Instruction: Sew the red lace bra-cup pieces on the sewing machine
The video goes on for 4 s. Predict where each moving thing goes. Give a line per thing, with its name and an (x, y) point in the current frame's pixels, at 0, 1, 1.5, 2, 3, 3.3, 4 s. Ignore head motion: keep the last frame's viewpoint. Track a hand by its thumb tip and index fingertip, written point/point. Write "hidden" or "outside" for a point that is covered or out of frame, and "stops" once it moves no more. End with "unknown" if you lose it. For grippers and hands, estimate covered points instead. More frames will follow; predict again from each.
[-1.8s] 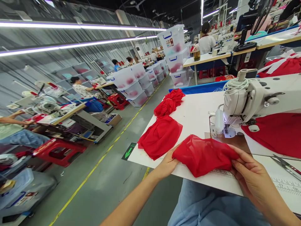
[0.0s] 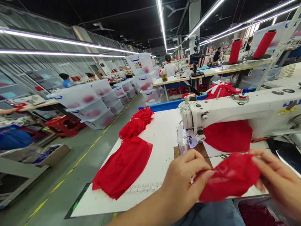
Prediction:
red lace bra-cup piece: (230, 177) (217, 144) (203, 144) stops
red lace bra-cup piece: (123, 166) (123, 166) (129, 163) (122, 164) (152, 169) (152, 166) (150, 169)
left hand: (218, 172)/(213, 179) (218, 194)/(226, 165) (126, 145)/(129, 141) (126, 136)/(126, 141) (150, 142)/(146, 147) (149, 141)/(145, 147) (143, 146)/(145, 147)
right hand: (247, 156)/(241, 159) (221, 124)/(226, 126) unknown

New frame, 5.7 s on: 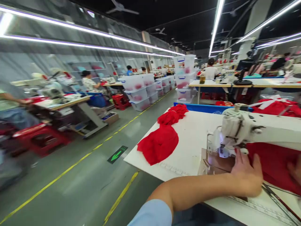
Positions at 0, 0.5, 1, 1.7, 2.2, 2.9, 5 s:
red lace bra-cup piece: (159, 144) (160, 144) (165, 142) (186, 165) (185, 155) (196, 162) (278, 167)
left hand: (259, 176)/(248, 152) (165, 127)/(165, 127) (175, 124)/(173, 128) (191, 137)/(188, 139) (182, 132)/(182, 133) (205, 148)/(201, 152) (281, 165)/(268, 145)

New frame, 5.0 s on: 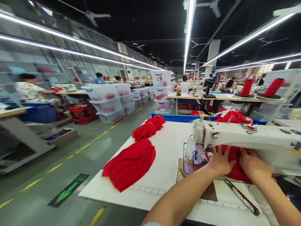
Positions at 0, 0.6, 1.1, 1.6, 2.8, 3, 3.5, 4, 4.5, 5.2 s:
red lace bra-cup piece: (235, 163) (215, 159) stops
red lace bra-cup piece: (130, 163) (129, 163) (133, 163) (146, 157) (176, 186) (176, 183) (174, 181) (171, 175) (172, 192) (233, 179)
left hand: (237, 161)/(228, 146) (149, 154)/(149, 156) (132, 141)/(134, 144) (148, 153)/(157, 139) (170, 170)/(179, 169) (178, 163)/(175, 171) (175, 156)/(174, 165) (173, 152)/(172, 160) (185, 174)/(181, 181) (211, 178)/(215, 188)

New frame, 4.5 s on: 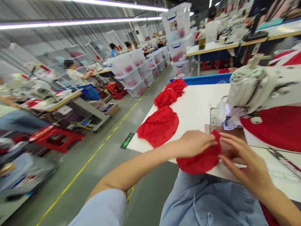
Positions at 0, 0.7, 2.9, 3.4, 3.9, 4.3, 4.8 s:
red lace bra-cup piece: (201, 157) outside (262, 128) stops
red lace bra-cup piece: (159, 126) (159, 126) (161, 125) (190, 148) (191, 148) (188, 136) (187, 136)
left hand: (214, 139)/(209, 145) (252, 147)/(256, 158) (169, 106)/(171, 113) (194, 121)/(193, 125) (190, 117)/(190, 121) (181, 112)/(185, 115) (180, 111)/(183, 114)
right hand: (224, 151)/(219, 141) outside (223, 158)/(215, 154) (211, 142)/(206, 140) (220, 137)/(217, 130) (222, 148)/(218, 138) (204, 168)/(195, 165)

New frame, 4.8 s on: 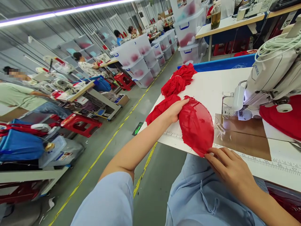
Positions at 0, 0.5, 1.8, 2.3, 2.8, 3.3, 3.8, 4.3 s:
red lace bra-cup piece: (197, 126) (224, 141) outside outside stops
red lace bra-cup piece: (161, 109) (161, 109) (161, 109) (166, 109) (158, 105) (209, 131) (203, 125) (194, 122)
left hand: (190, 100)/(193, 103) (228, 146)/(229, 148) outside (177, 100)/(174, 97) (169, 81)/(168, 94) (195, 100)/(196, 109) (192, 100)/(197, 106) (189, 100)/(195, 106)
right hand: (214, 158)/(204, 155) (229, 162)/(232, 140) unknown

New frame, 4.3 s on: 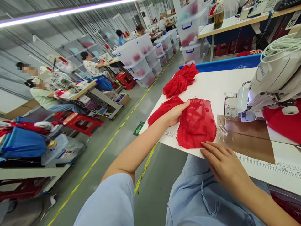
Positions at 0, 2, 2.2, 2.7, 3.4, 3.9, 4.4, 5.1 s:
red lace bra-cup piece: (197, 124) hidden outside stops
red lace bra-cup piece: (163, 110) (163, 110) (163, 110) (168, 112) hidden (228, 129) (217, 135) (207, 131)

